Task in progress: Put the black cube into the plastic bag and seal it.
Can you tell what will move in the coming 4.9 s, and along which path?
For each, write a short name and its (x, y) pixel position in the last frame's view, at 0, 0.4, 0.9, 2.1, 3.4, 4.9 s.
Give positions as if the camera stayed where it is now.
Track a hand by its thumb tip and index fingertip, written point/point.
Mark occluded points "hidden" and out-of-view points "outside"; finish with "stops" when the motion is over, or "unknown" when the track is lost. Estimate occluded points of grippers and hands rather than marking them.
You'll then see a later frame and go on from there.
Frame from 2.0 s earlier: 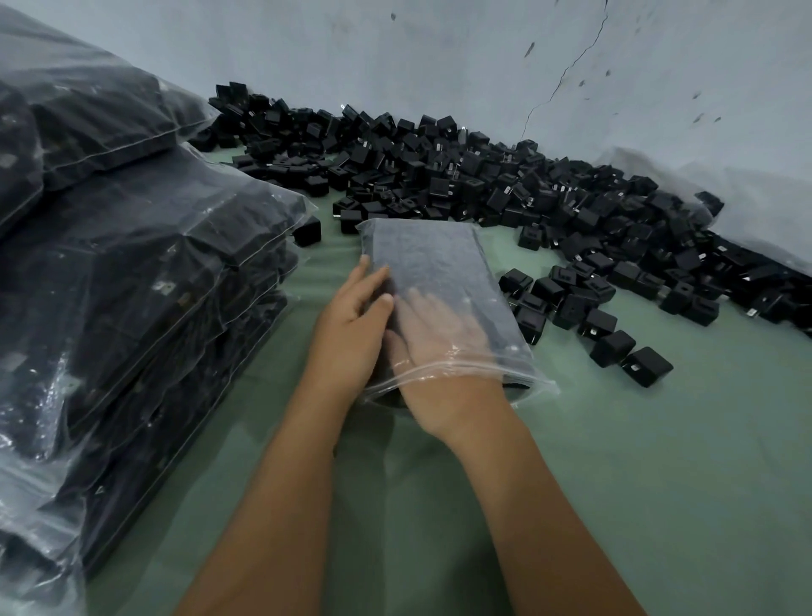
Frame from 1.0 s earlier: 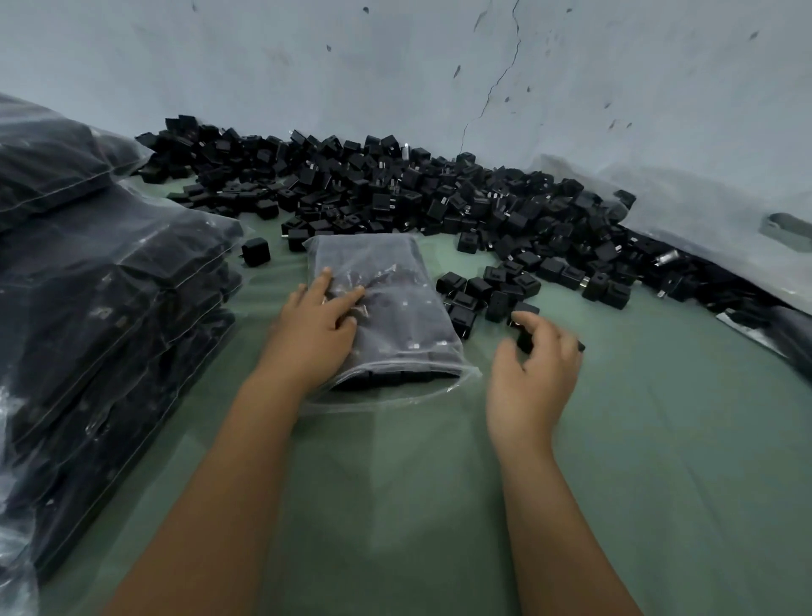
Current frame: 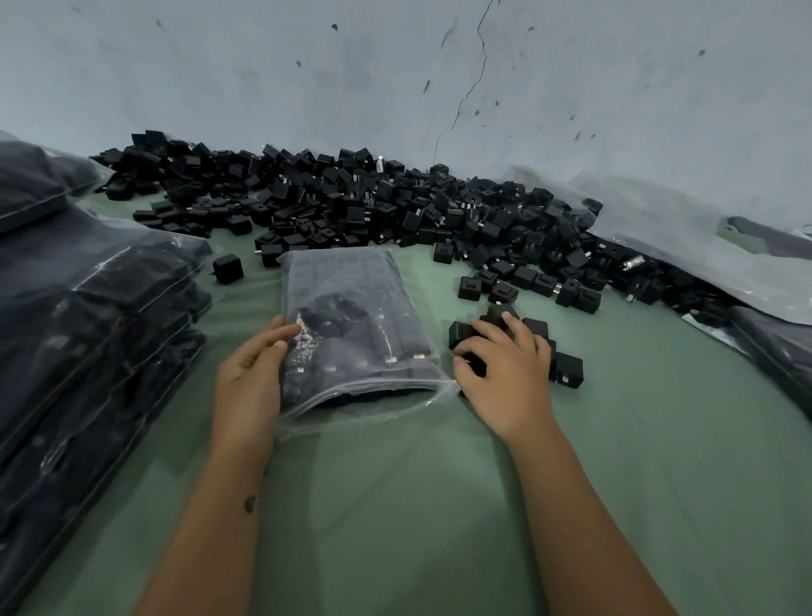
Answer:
clear plastic zip bag of black cubes: (355, 330) (353, 328) (353, 329) (345, 336) (340, 319) (334, 318)
black cube charger: (472, 361) (486, 400) (503, 391) (417, 400) (363, 382) hidden
small bunch of black cube chargers: (514, 338) (524, 356) stops
left hand: (281, 342)/(302, 324) (314, 382)/(330, 366) (323, 382)/(335, 364) (390, 388)/(392, 369) (338, 365)/(336, 331) (338, 363)/(347, 335)
right hand: (457, 355)/(453, 353) (473, 402)/(484, 361) (480, 398)/(508, 356) (403, 418)/(423, 388) (339, 400)/(338, 383) (331, 370)/(327, 339)

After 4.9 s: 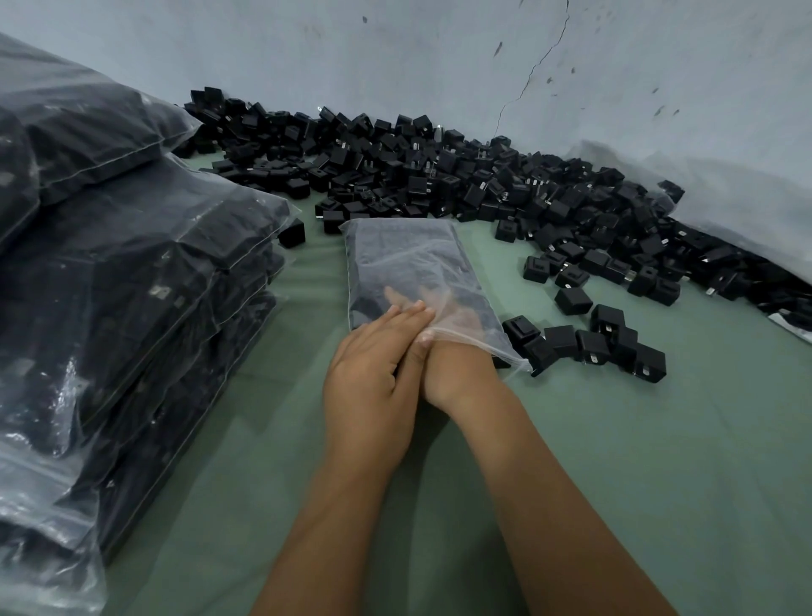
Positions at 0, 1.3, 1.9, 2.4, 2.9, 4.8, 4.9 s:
clear plastic zip bag of black cubes: (416, 287) (434, 302) (440, 303) (439, 303) (432, 297) (418, 288) (418, 288)
black cube charger: (539, 353) (539, 353) (544, 382) (567, 384) (447, 353) hidden hidden
right hand: (403, 341)/(396, 310) (532, 377)/(537, 314) (528, 375)/(541, 366) (564, 378)/(569, 378) (455, 366)/(461, 340) (419, 354)/(419, 348) (417, 353)/(415, 344)

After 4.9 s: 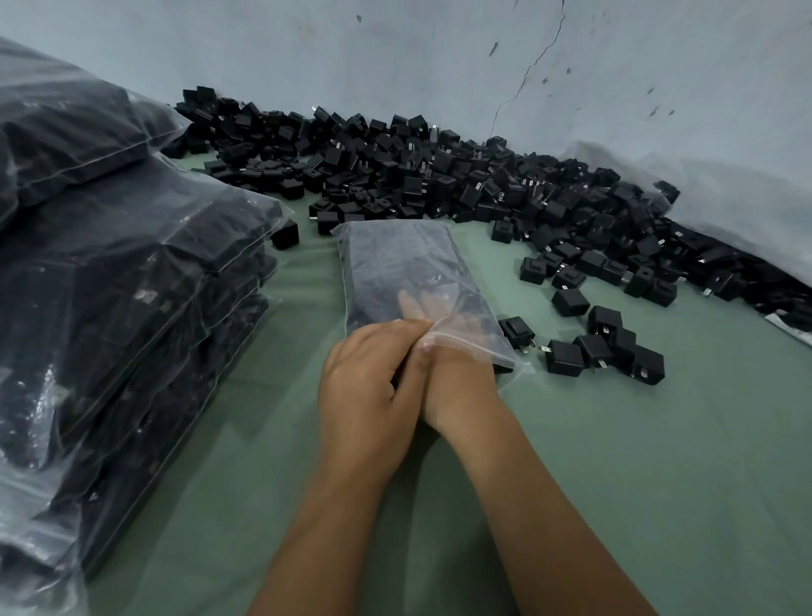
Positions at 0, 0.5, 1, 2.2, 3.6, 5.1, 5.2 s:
clear plastic zip bag of black cubes: (414, 290) (421, 300) (424, 309) (427, 314) (431, 330) stops
left hand: (421, 338)/(429, 321) (424, 346)/(430, 322) (376, 382)/(374, 339) (352, 376)/(365, 352) (345, 408)/(343, 403) (349, 397)/(343, 399) (353, 399)/(345, 398)
right hand: (412, 355)/(411, 346) (457, 392)/(441, 370) (479, 384)/(489, 350) (524, 387)/(530, 387) (533, 398)/(530, 396) (535, 399)/(529, 398) (528, 401)/(520, 397)

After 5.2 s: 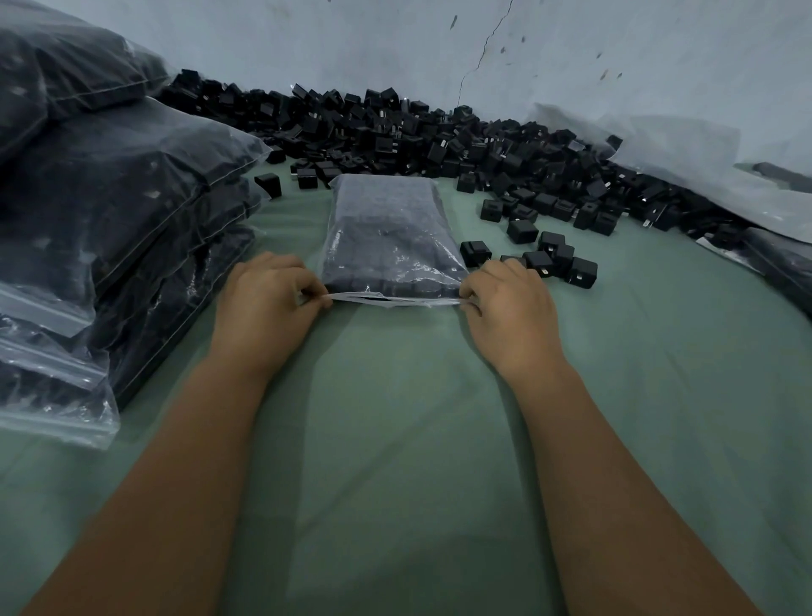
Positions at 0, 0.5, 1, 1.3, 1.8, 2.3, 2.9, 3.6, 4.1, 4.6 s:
clear plastic zip bag of black cubes: (391, 239) (392, 239) (391, 239) (390, 238) (392, 239) (392, 238) (395, 239) (397, 238) (402, 240) (409, 239)
left hand: (328, 298)/(321, 297) (336, 294)/(331, 293) (346, 301)/(340, 296) (343, 299)/(344, 298) (354, 299)/(354, 297) (364, 300)/(360, 298) (370, 302)/(370, 304) (381, 300)/(379, 299) (371, 299)/(370, 299) (363, 302)/(368, 301)
right hand: (476, 296)/(471, 295) (470, 295)/(464, 295) (465, 297)/(456, 297) (461, 294)/(456, 296) (456, 297)/(443, 297) (443, 298)/(430, 294) (434, 300)/(424, 298) (419, 301)/(410, 299) (412, 303)/(403, 301) (403, 305)/(395, 297)

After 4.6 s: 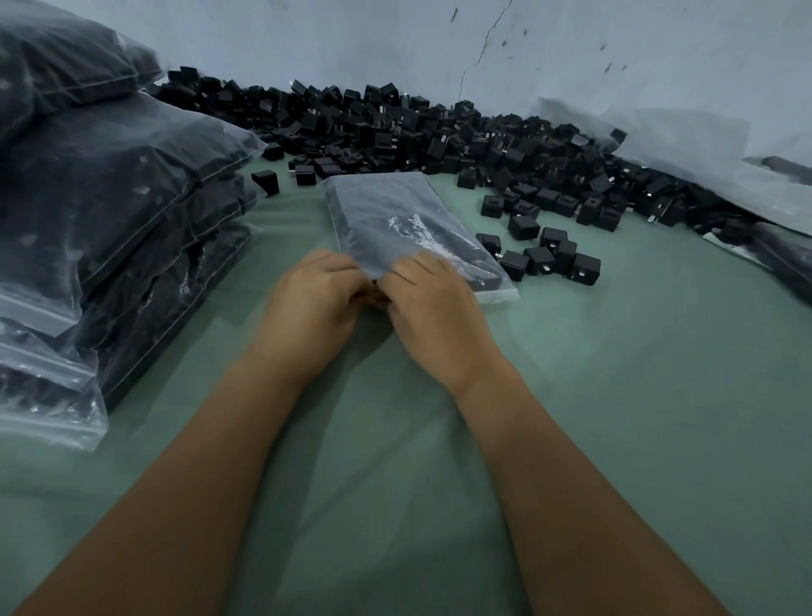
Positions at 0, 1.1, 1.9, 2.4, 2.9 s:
clear plastic zip bag of black cubes: (406, 235) (410, 235) (383, 225) (392, 226) (359, 230)
left hand: (359, 300)/(365, 298) (370, 298)/(369, 292) (327, 264)/(314, 275) (328, 263)/(317, 283) (258, 263)/(258, 283)
right hand: (400, 303)/(392, 294) (410, 299)/(397, 293) (448, 276)/(455, 280) (486, 276)/(499, 278) (411, 288)/(416, 267)

